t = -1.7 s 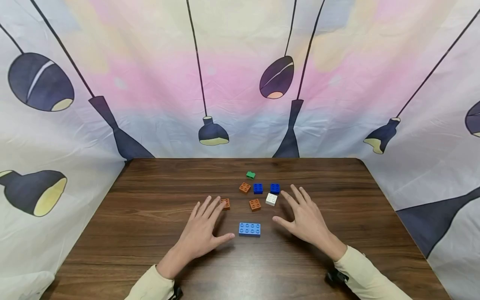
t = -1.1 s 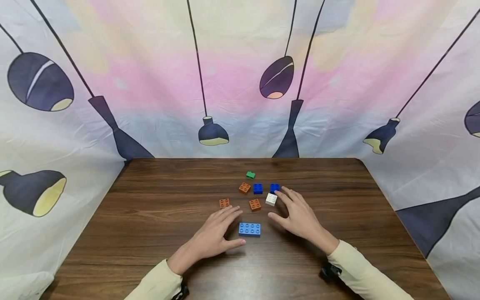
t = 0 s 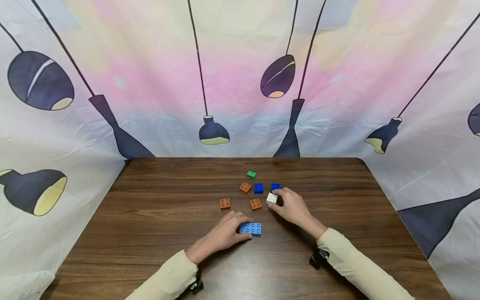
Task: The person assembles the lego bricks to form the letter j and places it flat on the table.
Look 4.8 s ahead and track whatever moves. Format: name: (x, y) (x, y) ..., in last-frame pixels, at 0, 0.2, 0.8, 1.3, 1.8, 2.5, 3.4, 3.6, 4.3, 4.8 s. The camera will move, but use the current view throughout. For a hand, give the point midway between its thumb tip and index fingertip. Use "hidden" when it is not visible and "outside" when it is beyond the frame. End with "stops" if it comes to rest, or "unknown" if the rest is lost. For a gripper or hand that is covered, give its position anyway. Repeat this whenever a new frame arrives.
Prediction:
white square lego brick: (272, 198) (272, 199) (271, 199) (270, 204) (263, 213) (259, 218) stops
right hand: (265, 199) (265, 199) (265, 200) (263, 205) (255, 214) (252, 220) (253, 220) (253, 220) (252, 222) (249, 223)

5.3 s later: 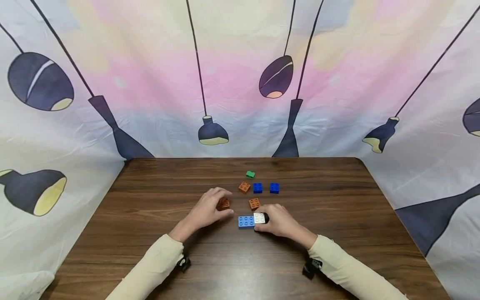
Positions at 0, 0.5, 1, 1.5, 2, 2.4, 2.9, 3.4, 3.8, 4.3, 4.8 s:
orange square lego brick: (224, 203) (224, 203) (224, 203) (226, 205) (232, 212) (237, 215) (238, 219) (238, 219) (238, 219) (239, 220) (242, 220)
left hand: (226, 204) (222, 204) (219, 205) (222, 205) (229, 212) (233, 217) (234, 220) (234, 220) (235, 221) (245, 223) (251, 221)
right hand: (249, 223) (249, 224) (249, 223) (248, 224) (249, 224) (248, 223) (248, 224) (249, 224) (248, 224) (255, 211) (254, 202)

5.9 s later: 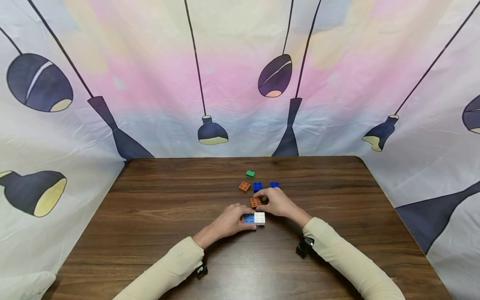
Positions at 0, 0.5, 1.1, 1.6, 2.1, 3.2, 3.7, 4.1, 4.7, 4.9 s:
orange square lego brick: (256, 202) (260, 201) (262, 204) (260, 210) (260, 213) stops
right hand: (249, 204) (254, 202) (254, 205) (252, 212) (252, 215) (252, 218) (252, 217) (259, 199) (266, 186) (268, 185)

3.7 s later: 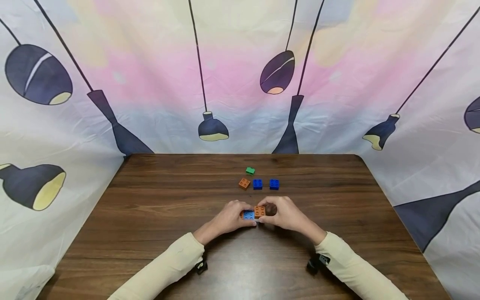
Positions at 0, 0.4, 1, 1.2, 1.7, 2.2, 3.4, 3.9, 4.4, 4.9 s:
dark blue square lego brick: (275, 184) (275, 184) (275, 184) (275, 184) (275, 184) (275, 184) (274, 186) (269, 189) (265, 194) (260, 204)
right hand: (252, 214) (259, 195) (266, 183) (268, 182) (268, 183) (267, 185) (266, 186) (261, 190) (256, 195) (252, 206)

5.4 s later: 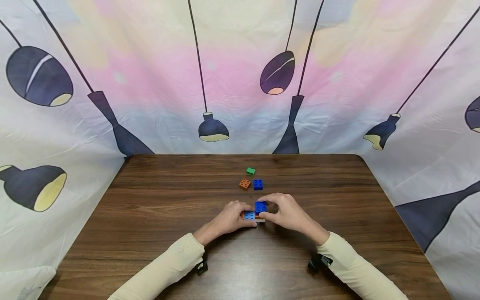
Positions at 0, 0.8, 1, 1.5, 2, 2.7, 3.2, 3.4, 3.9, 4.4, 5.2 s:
right hand: (252, 209) (252, 210) (253, 210) (252, 211) (252, 212) (255, 203) (256, 190) (255, 187) stops

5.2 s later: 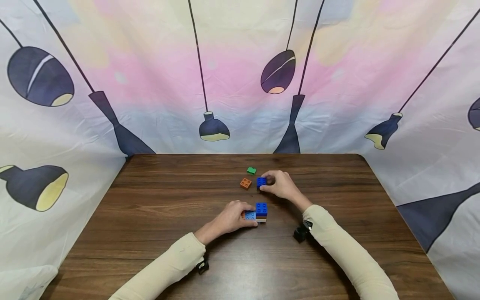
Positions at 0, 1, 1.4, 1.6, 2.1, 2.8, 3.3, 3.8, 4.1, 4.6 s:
dark blue square lego brick: (262, 182) (263, 188) (263, 197) (262, 200) (262, 204) stops
right hand: (254, 183) (254, 189) (255, 198) (254, 201) (254, 205) (253, 207) (254, 209) (254, 206) (257, 197) (256, 189)

